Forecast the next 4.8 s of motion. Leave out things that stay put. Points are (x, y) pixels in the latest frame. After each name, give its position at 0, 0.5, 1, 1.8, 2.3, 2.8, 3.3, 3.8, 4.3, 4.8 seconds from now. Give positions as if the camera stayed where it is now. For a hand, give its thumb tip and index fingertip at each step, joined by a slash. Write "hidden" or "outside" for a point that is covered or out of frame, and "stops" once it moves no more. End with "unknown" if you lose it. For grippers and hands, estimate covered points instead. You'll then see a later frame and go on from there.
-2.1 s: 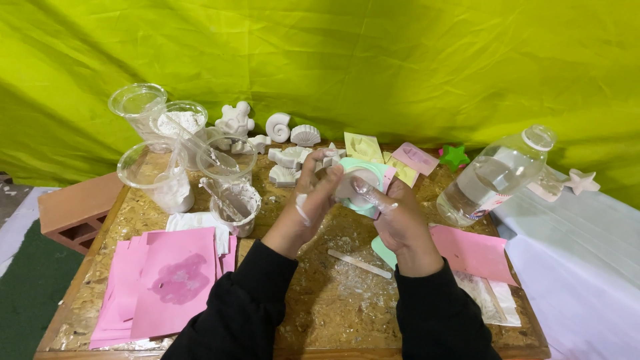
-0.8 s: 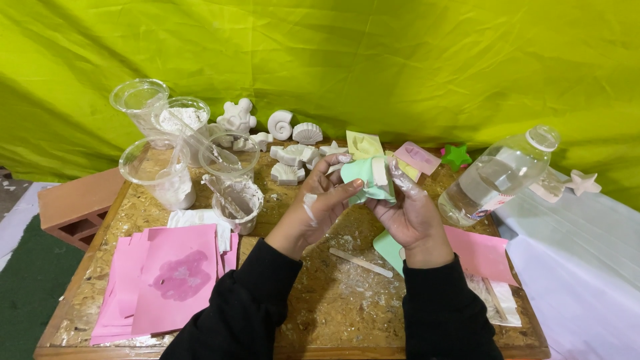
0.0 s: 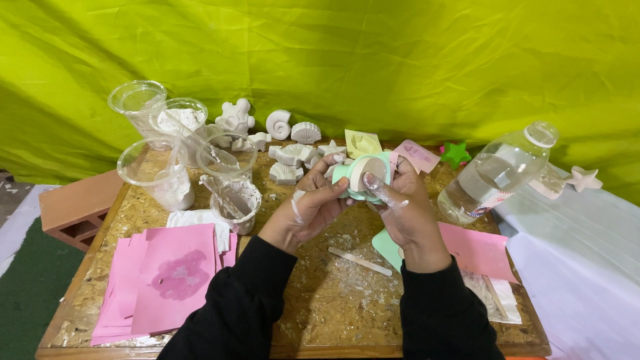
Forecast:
mint green silicone shell mold: (362, 177) (360, 173) (357, 174) (348, 179) (342, 184) (343, 187) (343, 188) (340, 185) (323, 177) (323, 172)
white plaster spiral shell: (368, 173) (359, 171) (356, 173) (354, 171) (352, 171) (352, 174) (351, 174) (347, 170) (340, 167) (345, 170)
left hand: (345, 179)/(344, 159) (347, 176)/(336, 158) (344, 175)/(330, 156) (342, 167)/(323, 158) (339, 167)/(320, 161) (337, 169)/(323, 165) (337, 167)/(321, 163) (338, 165)/(318, 159) (325, 153)/(313, 157) (331, 161)/(313, 152)
right hand: (362, 173)/(376, 158) (383, 162)/(378, 164) (385, 164)/(378, 166) (373, 172)/(368, 167) (365, 182)/(355, 175) (365, 183)/(354, 176) (365, 178)/(359, 170) (371, 176)/(367, 169) (346, 187)/(344, 162) (344, 185)/(348, 164)

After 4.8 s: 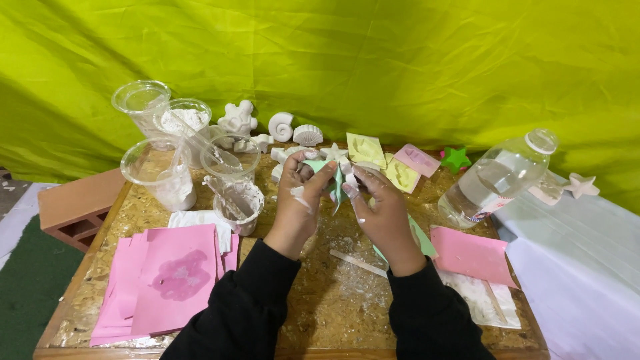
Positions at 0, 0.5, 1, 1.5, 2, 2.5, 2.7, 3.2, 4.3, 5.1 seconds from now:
mint green silicone shell mold: (327, 175) (331, 175) (325, 181) (322, 234) stops
white plaster spiral shell: (348, 174) (349, 179) (353, 176) (360, 176) (351, 181) (351, 184) stops
left hand: (334, 164)/(316, 155) (324, 166)/(322, 153) (314, 163)/(317, 153) (321, 183)/(321, 174) (348, 173)/(347, 169) (347, 172)/(346, 174) (348, 172)/(346, 174) (353, 176)/(349, 176) stops
right hand: (346, 188)/(351, 168) (346, 191)/(352, 172) (365, 179)/(365, 168) (379, 177)/(386, 152) (371, 178)/(371, 153) (377, 175)/(370, 162) (374, 175)/(368, 163) (379, 169)/(374, 166) (386, 167)/(375, 152) (385, 168)/(376, 151)

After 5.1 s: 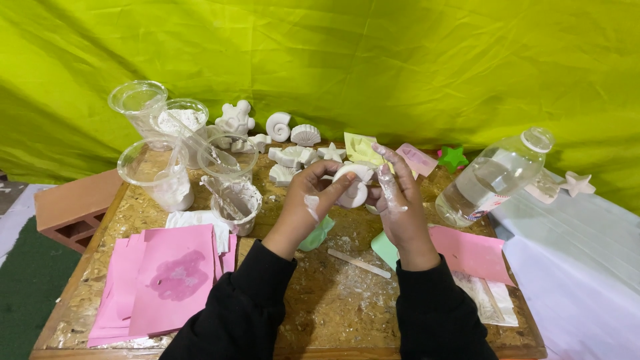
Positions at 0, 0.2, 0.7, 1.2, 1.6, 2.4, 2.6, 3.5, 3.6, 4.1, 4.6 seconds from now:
white plaster spiral shell: (352, 185) (354, 186) (352, 185) (349, 186) (352, 185) (349, 181) (347, 176) (335, 180) (340, 185) (350, 191) (373, 218)
wooden craft stick: (360, 263) (360, 263) (360, 263) (360, 263) (360, 263) (360, 263) (360, 263) (360, 263) (360, 263) (355, 266) (384, 235)
left hand: (353, 176)/(348, 172) (355, 180)/(349, 173) (350, 173)/(348, 171) (349, 175)/(346, 174) (353, 177)/(348, 171) (345, 169)/(335, 164) (334, 158)/(343, 167) (306, 154)/(344, 158) (314, 157)/(354, 164) (329, 164)/(363, 171) (363, 195)/(387, 197)
right hand: (383, 167)/(374, 150) (379, 169)/(374, 153) (384, 165)/(369, 158) (372, 169)/(365, 166) (371, 169)/(372, 155) (356, 177)/(370, 149) (354, 185)/(364, 159) (418, 226)/(413, 215) (384, 263)/(377, 247) (363, 272)/(367, 267) (397, 259)/(393, 242)

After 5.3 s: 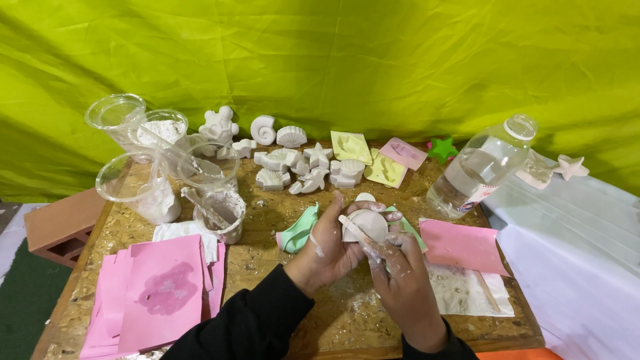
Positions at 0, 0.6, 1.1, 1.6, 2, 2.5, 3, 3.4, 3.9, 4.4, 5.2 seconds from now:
white plaster spiral shell: (364, 227) (364, 228) (362, 226) (362, 224) (356, 217) (354, 218) (354, 221) (354, 222) (342, 212) stops
wooden craft stick: (362, 237) (369, 233) (381, 227) (356, 240) (358, 243) (378, 236) (384, 235) (388, 229) (353, 243) (357, 242) (374, 235)
left hand: (339, 192)/(374, 208) (338, 192)/(377, 207) (336, 191)/(371, 202) (333, 188)/(378, 203) (321, 184)/(371, 195) (329, 188)/(377, 199) (344, 190)/(370, 200) (346, 193)/(368, 203) (313, 194)/(345, 188) (313, 196)/(348, 187) (319, 194)/(347, 188)
right hand: (372, 255)/(378, 248) (378, 252)/(377, 237) (389, 250)/(391, 239) (371, 259)/(364, 240) (372, 260)/(361, 239) (383, 252)/(379, 230) (392, 250)/(388, 232) (395, 247)/(392, 228) (366, 259)/(363, 241) (368, 258)/(359, 238) (376, 249)/(372, 233)

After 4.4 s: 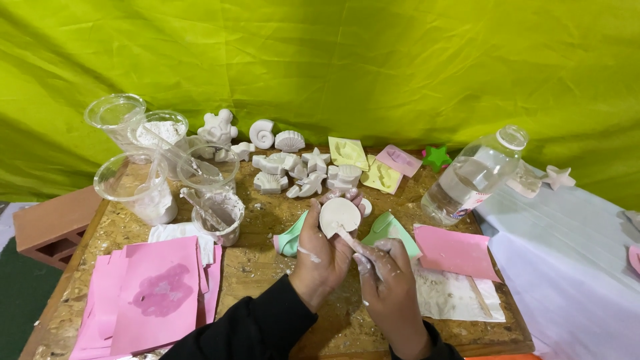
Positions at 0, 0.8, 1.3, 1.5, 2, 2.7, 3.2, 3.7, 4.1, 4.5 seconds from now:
white plaster spiral shell: (340, 217) (344, 217) (353, 223) (357, 227) (359, 229) (358, 227) (358, 228) (334, 202) (366, 239) (366, 235)
wooden craft stick: (356, 246) (372, 239) (384, 239) (388, 241) (357, 247) (360, 249) (390, 234) (358, 262) (357, 270) (356, 277)
left hand: (313, 200)/(347, 192) (318, 198)/(346, 193) (336, 200)/(367, 202) (342, 200)/(366, 205) (334, 198)/(374, 207) (324, 192)/(375, 204) (333, 190)/(364, 202) (334, 185)/(342, 188) (379, 281)/(392, 213) (319, 181)/(335, 187)
right hand: (367, 262)/(358, 241) (375, 253)/(371, 237) (386, 251)/(385, 236) (385, 250)/(385, 232) (370, 264)/(360, 244) (374, 267)/(365, 245) (398, 250)/(400, 237) (380, 255)/(374, 239) (391, 249)/(372, 218) (379, 245)/(375, 218)

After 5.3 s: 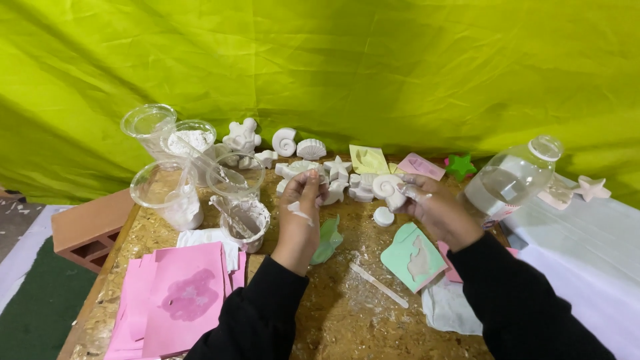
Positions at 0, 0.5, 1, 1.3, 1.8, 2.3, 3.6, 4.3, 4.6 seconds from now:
mint green silicone shell mold: (326, 241) (326, 241) (326, 241) (326, 241) (326, 241) hidden (390, 244) (391, 241) (391, 238)
white plaster spiral shell: (389, 190) (345, 159) (335, 162) (333, 161) (343, 164) stops
left hand: (313, 174)/(316, 177) (326, 186)/(331, 191) (317, 175)/(323, 179) (314, 175)/(321, 180) (336, 177)/(337, 178) (367, 228)/(376, 228) (372, 238)/(364, 230) (380, 233)/(364, 220) (383, 222)/(366, 210)
right hand: (403, 187)/(401, 179) (351, 153)/(352, 146) (339, 155)/(341, 147) (340, 160)/(344, 142) (370, 164)/(371, 153) (426, 235)/(412, 228) (401, 244)/(407, 236) (393, 237)/(401, 222) (401, 234)/(408, 207)

